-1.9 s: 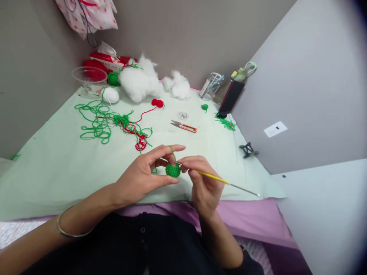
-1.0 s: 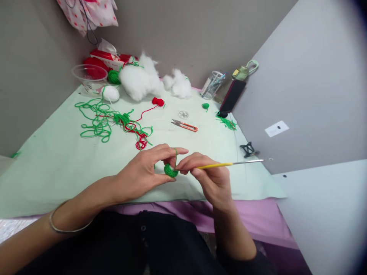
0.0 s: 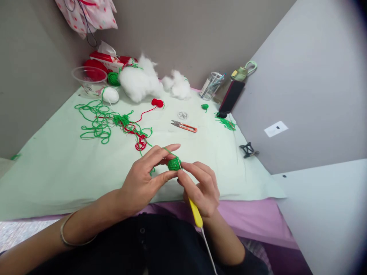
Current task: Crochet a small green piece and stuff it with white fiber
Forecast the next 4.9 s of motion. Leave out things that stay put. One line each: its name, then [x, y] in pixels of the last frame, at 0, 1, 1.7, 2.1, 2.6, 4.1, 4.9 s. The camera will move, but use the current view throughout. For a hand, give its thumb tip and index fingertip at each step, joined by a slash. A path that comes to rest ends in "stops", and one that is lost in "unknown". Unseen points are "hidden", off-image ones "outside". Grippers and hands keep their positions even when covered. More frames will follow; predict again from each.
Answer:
small green crochet piece: [174, 164] [173, 167] [168, 174] [177, 172] [176, 168] [176, 168] [179, 165]
yellow-handled crochet hook: [196, 212] [223, 186] [219, 166] [213, 163] [225, 169] [213, 188] [213, 166]
left hand: [179, 170]/[182, 149] [179, 170]/[182, 147] [172, 171]/[182, 160] [178, 167]/[187, 157] [178, 164]/[177, 160] [178, 167]/[179, 158] [182, 170]/[186, 145]
right hand: [181, 177]/[171, 177] [199, 175]/[190, 172] [204, 166]/[198, 167] [201, 162]/[194, 161] [204, 163]/[200, 160] [189, 172]/[184, 166] [201, 158]/[193, 157]

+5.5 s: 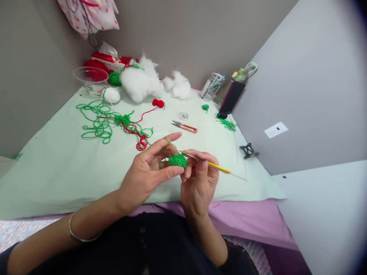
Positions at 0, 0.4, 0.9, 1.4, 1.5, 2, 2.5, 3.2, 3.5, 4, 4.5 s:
small green crochet piece: [178, 161] [177, 165] [174, 164] [178, 164] [177, 163] [176, 167] [176, 164] [174, 170] [173, 171] [172, 171] [178, 167]
yellow-handled crochet hook: [214, 166] [217, 160] [222, 171] [209, 192] [218, 181] [214, 161] [216, 176] [212, 163] [217, 160] [219, 173] [197, 204]
left hand: [184, 168]/[181, 134] [183, 171]/[188, 142] [179, 170]/[186, 145] [182, 163]/[184, 145] [181, 164]/[182, 144] [178, 166]/[185, 149] [177, 159]/[184, 150] [183, 178]/[186, 150] [182, 179]/[187, 153] [181, 178]/[184, 154] [180, 164]/[184, 150]
right hand: [203, 158]/[195, 157] [206, 158]/[197, 160] [197, 167]/[188, 164] [188, 169]/[184, 165] [194, 168]/[189, 163] [202, 159]/[194, 158] [196, 165]/[190, 160] [196, 163]/[189, 163] [200, 163]/[190, 164] [192, 173]/[182, 172] [183, 173]/[176, 170]

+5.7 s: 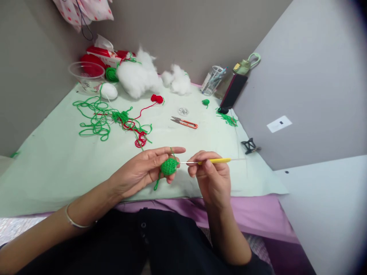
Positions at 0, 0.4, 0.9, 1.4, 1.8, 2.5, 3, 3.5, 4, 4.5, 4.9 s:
small green crochet piece: [169, 167] [167, 169] [176, 169] [174, 169] [171, 169] [169, 168] [173, 163] [178, 165] [171, 164] [165, 173] [174, 167]
yellow-handled crochet hook: [216, 161] [218, 160] [213, 173] [210, 159] [213, 156] [216, 167] [207, 202] [191, 208] [219, 185] [215, 167] [211, 166]
left hand: [171, 154]/[185, 151] [171, 156]/[186, 151] [184, 180]/[187, 149] [185, 177]/[185, 146] [185, 179]/[187, 148] [180, 177]/[185, 160] [173, 159]/[178, 144] [181, 166]/[181, 143] [177, 167]/[182, 144] [170, 166]/[184, 158] [176, 160]/[186, 152]
right hand: [204, 159]/[198, 160] [205, 159]/[199, 160] [190, 167]/[182, 163] [193, 159]/[185, 159] [199, 157]/[190, 161] [193, 168]/[181, 169] [185, 173]/[176, 167] [181, 176]/[171, 175] [197, 175]/[189, 168] [201, 167]/[193, 166] [197, 166]/[188, 164]

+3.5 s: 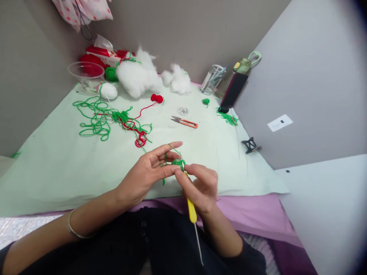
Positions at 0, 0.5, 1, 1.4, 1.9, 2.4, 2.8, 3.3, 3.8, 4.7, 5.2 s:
small green crochet piece: [178, 164] [171, 164] [165, 172] [174, 167] [176, 166] [171, 169] [170, 172] [175, 170] [170, 169] [175, 170] [174, 170]
yellow-handled crochet hook: [192, 208] [219, 184] [216, 166] [211, 166] [214, 170] [213, 164] [210, 160] [214, 167] [210, 178] [216, 159] [221, 161]
left hand: [181, 166]/[181, 142] [177, 166]/[182, 143] [170, 165]/[184, 158] [176, 159]/[186, 152] [174, 158]/[180, 148] [173, 163]/[182, 147] [173, 168]/[185, 154] [181, 177]/[185, 151] [183, 179]/[181, 135] [180, 177]/[184, 149] [179, 175]/[184, 151]
right hand: [181, 175]/[172, 174] [198, 174]/[189, 167] [201, 166]/[193, 166] [197, 165]/[188, 164] [195, 165]/[187, 162] [198, 162]/[188, 161] [201, 159]/[193, 163] [194, 163]/[187, 161] [186, 170]/[180, 167] [202, 160]/[194, 162] [203, 166]/[194, 167]

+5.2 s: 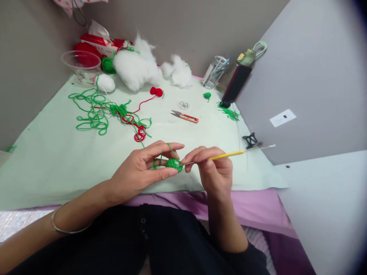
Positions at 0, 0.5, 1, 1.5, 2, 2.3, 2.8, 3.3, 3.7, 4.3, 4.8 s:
small green crochet piece: [174, 165] [170, 157] [175, 167] [167, 167] [172, 165] [176, 170] [172, 164] [172, 166] [170, 167] [172, 165] [176, 165]
yellow-handled crochet hook: [224, 156] [203, 207] [213, 184] [223, 162] [215, 162] [220, 173] [216, 162] [221, 161] [225, 167] [210, 207] [206, 223]
left hand: [180, 170]/[184, 146] [177, 159]/[176, 137] [178, 164]/[187, 144] [173, 161]/[184, 149] [173, 156]/[187, 149] [178, 174]/[186, 146] [182, 176]/[184, 139] [183, 175]/[184, 143] [183, 176]/[185, 144] [180, 167]/[183, 147] [182, 172]/[181, 142]
right hand: [204, 160]/[195, 162] [179, 171]/[169, 169] unknown

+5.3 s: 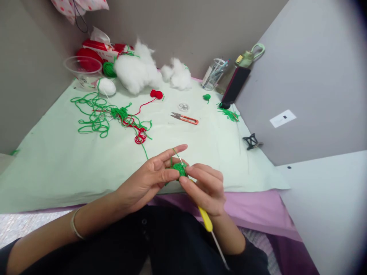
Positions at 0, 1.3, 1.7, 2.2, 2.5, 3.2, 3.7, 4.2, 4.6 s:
small green crochet piece: [179, 170] [167, 170] [179, 166] [175, 170] [175, 168] [169, 165] [176, 164] [177, 170] [176, 169]
yellow-handled crochet hook: hidden [222, 161] [217, 166] [210, 183] [214, 163] [216, 183] [198, 207] [214, 203] [227, 191]
left hand: [184, 171]/[187, 146] [170, 159]/[186, 154] [179, 167]/[185, 147] [179, 174]/[177, 135] [180, 172]/[179, 137] [177, 167]/[175, 138] [179, 166]/[174, 141] [180, 167]/[184, 147] [182, 173]/[182, 142]

